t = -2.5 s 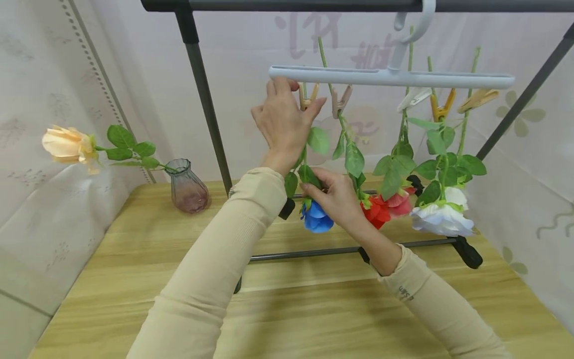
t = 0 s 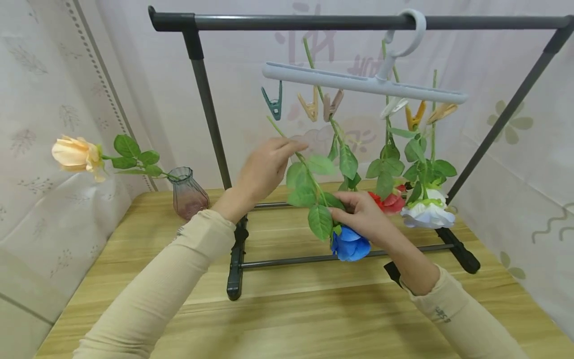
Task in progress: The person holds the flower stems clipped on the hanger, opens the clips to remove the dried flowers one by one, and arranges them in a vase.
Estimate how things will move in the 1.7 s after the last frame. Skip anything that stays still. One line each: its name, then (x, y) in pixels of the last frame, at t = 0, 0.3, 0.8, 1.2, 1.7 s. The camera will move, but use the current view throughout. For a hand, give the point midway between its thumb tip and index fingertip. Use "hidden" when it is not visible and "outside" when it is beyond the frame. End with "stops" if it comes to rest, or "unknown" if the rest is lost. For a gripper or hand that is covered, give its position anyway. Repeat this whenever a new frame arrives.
blue rose: (320, 199) (318, 214) (297, 239) (227, 209) (66, 127)
red rose: (351, 168) (351, 168) (351, 168) (351, 168) (354, 192)
left hand: (291, 146) (281, 185) (254, 202) (206, 206) (139, 164)
right hand: (319, 210) (319, 222) (340, 223) (382, 175) (353, 190)

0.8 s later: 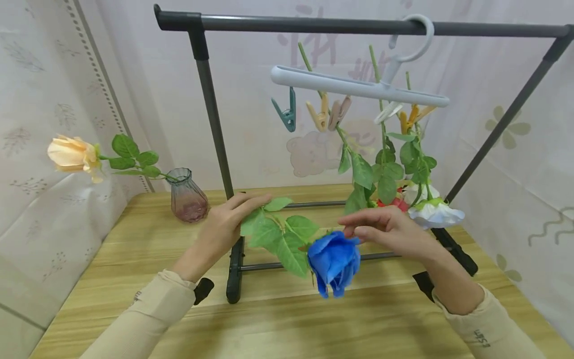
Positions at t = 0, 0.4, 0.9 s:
blue rose: (300, 242) (230, 212) (64, 127)
red rose: (365, 179) (365, 179) (363, 196)
left hand: (257, 205) (209, 209) (140, 165)
right hand: (344, 227) (386, 179) (356, 194)

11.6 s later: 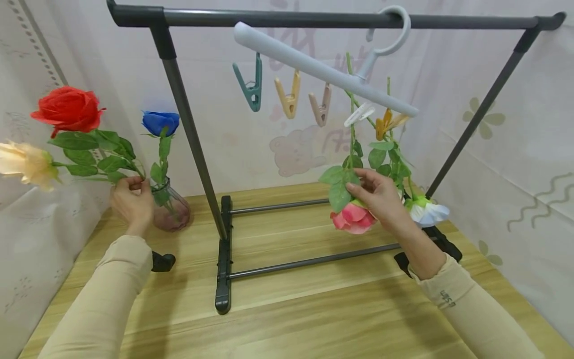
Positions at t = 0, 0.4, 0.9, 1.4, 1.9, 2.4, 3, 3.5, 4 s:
pink rose: (350, 187) (347, 187) (346, 186) (344, 187) (342, 190) (349, 191) (354, 193) (357, 197) hidden
pale plastic clip hanger: (344, 81) (344, 81) (344, 81) (338, 80) (327, 80) (328, 82) (331, 82) (335, 82) hidden
left hand: (133, 179) (130, 186) (263, 176) (356, 112) (357, 108) (360, 106) (361, 113) (361, 115) unknown

